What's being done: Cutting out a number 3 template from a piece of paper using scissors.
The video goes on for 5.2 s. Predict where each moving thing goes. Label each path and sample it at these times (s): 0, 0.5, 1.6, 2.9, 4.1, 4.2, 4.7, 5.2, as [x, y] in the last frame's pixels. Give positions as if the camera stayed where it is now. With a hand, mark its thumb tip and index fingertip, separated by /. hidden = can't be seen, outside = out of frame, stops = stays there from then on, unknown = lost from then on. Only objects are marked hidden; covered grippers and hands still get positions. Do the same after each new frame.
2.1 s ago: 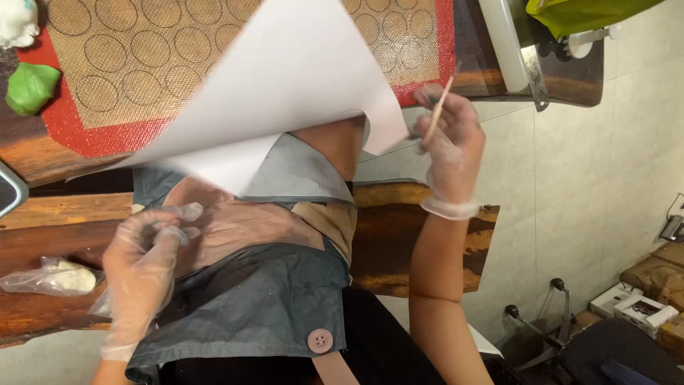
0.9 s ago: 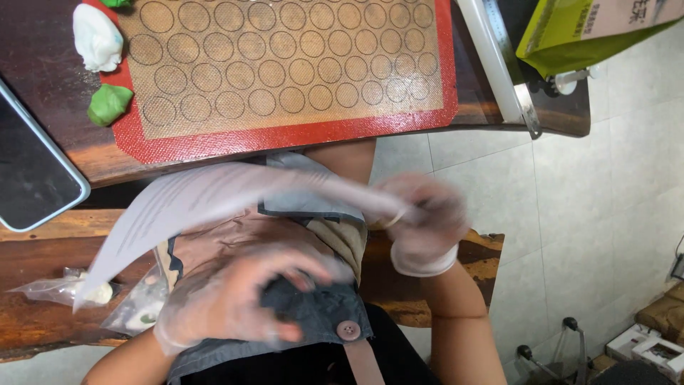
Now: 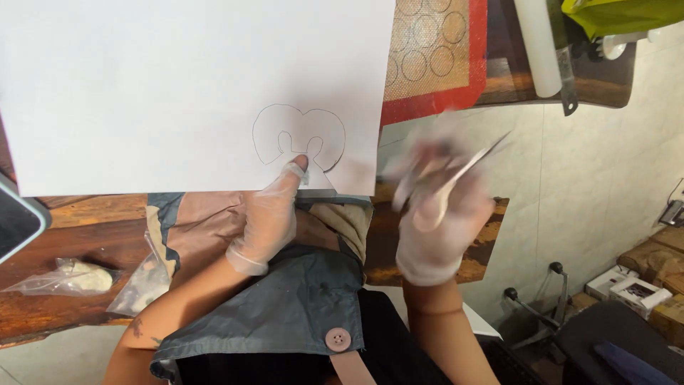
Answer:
white paper sheet with number 3 outline: [198, 91] [224, 107] [233, 107] [238, 117] [237, 121] [236, 122] [240, 123] [245, 123]
small cream-handled scissors: [449, 189] [351, 209] [342, 206] [343, 196] stops
left hand: [300, 167]/[303, 165] [305, 179]/[310, 174] [302, 184]/[304, 178] [304, 191]/[298, 176] stops
right hand: [427, 185]/[448, 140] [349, 226]/[339, 193] [341, 230]/[334, 199] [334, 218]/[336, 187] [334, 212]/[335, 189] [333, 212]/[333, 189] [338, 216]/[335, 189] [335, 218]/[333, 193]

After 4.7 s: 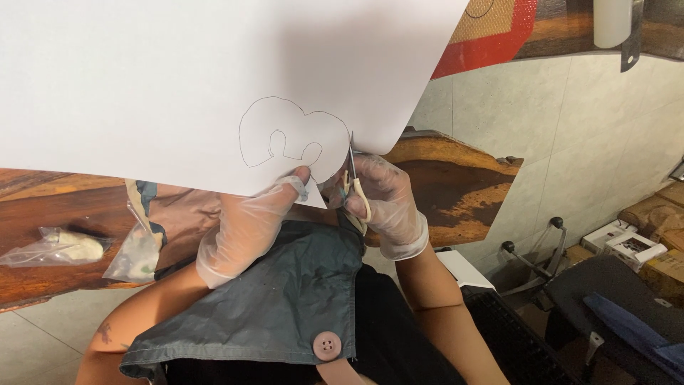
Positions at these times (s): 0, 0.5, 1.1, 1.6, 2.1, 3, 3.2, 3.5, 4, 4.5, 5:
white paper sheet with number 3 outline: [224, 86] [231, 86] [231, 87] [230, 85] [226, 86] [237, 89] [245, 89] [248, 87] [257, 87] [263, 88] [267, 91]
left hand: [301, 178]/[291, 156] [301, 176]/[293, 157] [300, 176]/[290, 155] [300, 179]/[293, 161] [297, 181]/[290, 162] [284, 186]/[282, 172] [284, 188]/[280, 174] [283, 190]/[283, 177] [282, 192]/[281, 173] [277, 194]/[280, 176] [277, 197]/[279, 176]
right hand: [346, 204]/[343, 170] [343, 208]/[340, 176] [347, 203]/[347, 173] [349, 202]/[348, 172] [350, 203]/[348, 173] [344, 208]/[343, 181] [349, 206]/[346, 181] [353, 208]/[347, 176] [355, 210]/[347, 182] [356, 210]/[345, 171] [363, 211]/[343, 170]

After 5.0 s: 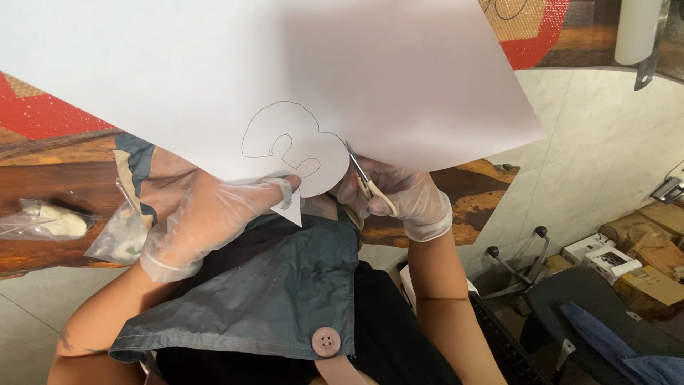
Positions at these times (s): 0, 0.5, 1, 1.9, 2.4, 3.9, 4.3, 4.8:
white paper sheet with number 3 outline: [283, 77] [286, 78] [283, 83] [282, 86] [283, 87] [291, 88] [284, 63] [290, 63]
small cream-handled scissors: [367, 181] [366, 180] [362, 180] [359, 180] [356, 178] [397, 217] [348, 199] [333, 195]
left hand: [286, 189]/[289, 167] [280, 191]/[273, 148] [276, 194]/[269, 148] [270, 194]/[278, 178] [272, 193]/[277, 177] [261, 194]/[270, 174] [258, 159]/[264, 149] [253, 180]/[262, 172]
right hand: [372, 208]/[353, 165] [374, 210]/[355, 162] [367, 209]/[349, 163] [371, 204]/[347, 171] [364, 208]/[334, 171] [385, 254]/[387, 172] [350, 228]/[325, 188] [342, 230]/[309, 193]

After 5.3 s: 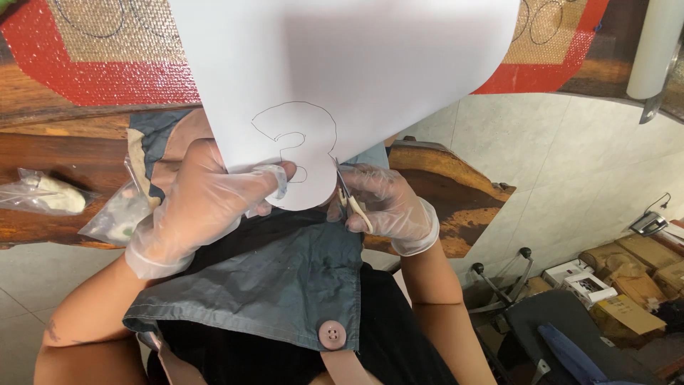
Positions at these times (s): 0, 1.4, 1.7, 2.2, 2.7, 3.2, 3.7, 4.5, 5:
white paper sheet with number 3 outline: [326, 70] [352, 80] [352, 80] [355, 82] [356, 81] [358, 79] [356, 80] [364, 85] [353, 84]
small cream-handled scissors: [348, 197] [353, 204] [353, 205] [354, 205] [354, 205] [356, 219] [343, 226] [349, 234] [354, 232]
left hand: [274, 177]/[286, 170] [277, 190]/[285, 185] [278, 192]/[287, 187] [278, 195]/[289, 192] [283, 195]/[293, 191] [303, 191]/[311, 184] [316, 192]/[326, 175] [297, 149]/[307, 146] [301, 166]/[304, 159]
right hand: [348, 232]/[332, 184] [356, 237]/[340, 197] [356, 234]/[340, 197] [358, 240]/[340, 198] [362, 238]/[340, 193] [347, 240]/[339, 192] [328, 229]/[332, 185] [336, 231]/[340, 192] [340, 225]/[344, 186]

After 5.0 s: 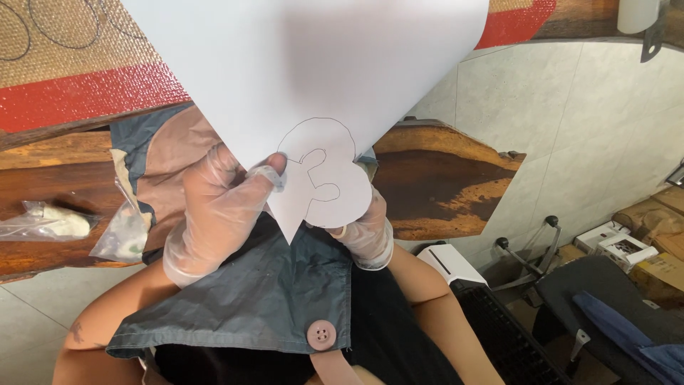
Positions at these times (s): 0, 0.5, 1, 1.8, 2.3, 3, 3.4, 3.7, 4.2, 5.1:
white paper sheet with number 3 outline: [315, 77] [309, 76] [297, 76] [291, 77] [289, 78] [289, 79] [287, 81] [290, 80] [292, 81] [298, 80]
small cream-handled scissors: [340, 230] [339, 229] [334, 226] [337, 222] [338, 220] [340, 216] [344, 215] [347, 208] [344, 207] [342, 196]
left hand: [275, 169]/[276, 162] [277, 169]/[274, 163] [273, 172]/[273, 163] [266, 170]/[262, 159] [262, 168]/[259, 157] [257, 170]/[254, 156] [251, 169]/[249, 153] [253, 170]/[251, 153] [249, 170]/[249, 149] [242, 168]/[243, 149]
right hand: [324, 225]/[325, 184] [323, 224]/[324, 184] [319, 223]/[323, 183] [321, 221]/[326, 178] stops

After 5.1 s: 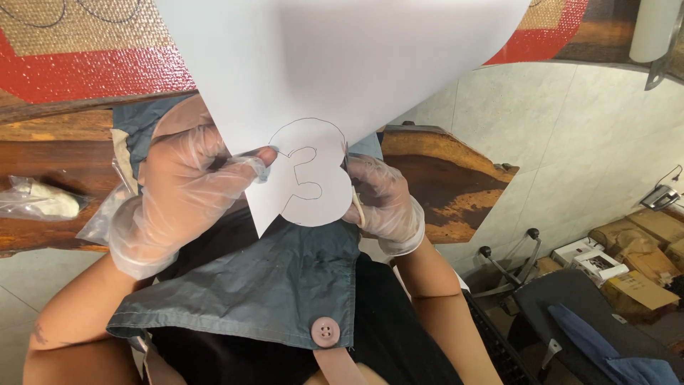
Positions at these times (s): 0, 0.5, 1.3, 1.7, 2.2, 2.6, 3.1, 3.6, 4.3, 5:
white paper sheet with number 3 outline: [326, 75] [327, 75] [324, 75] [328, 75] [331, 75] [342, 75] [355, 73] [368, 73] [380, 72] [387, 71]
left hand: [261, 159]/[264, 140] [262, 161]/[266, 140] [256, 161]/[261, 140] [248, 165]/[258, 142] [252, 169]/[261, 147] [249, 172]/[261, 142] [246, 170]/[254, 145] [237, 169]/[249, 151] [243, 180]/[245, 163] [241, 184]/[239, 168]
right hand: [332, 211]/[339, 171] [340, 216]/[339, 174] [341, 217]/[339, 174] [338, 217]/[341, 171] [343, 221]/[342, 174] [342, 223]/[340, 176] [344, 222]/[338, 178] [341, 222]/[337, 180] [347, 229]/[336, 181] [341, 232]/[329, 188]

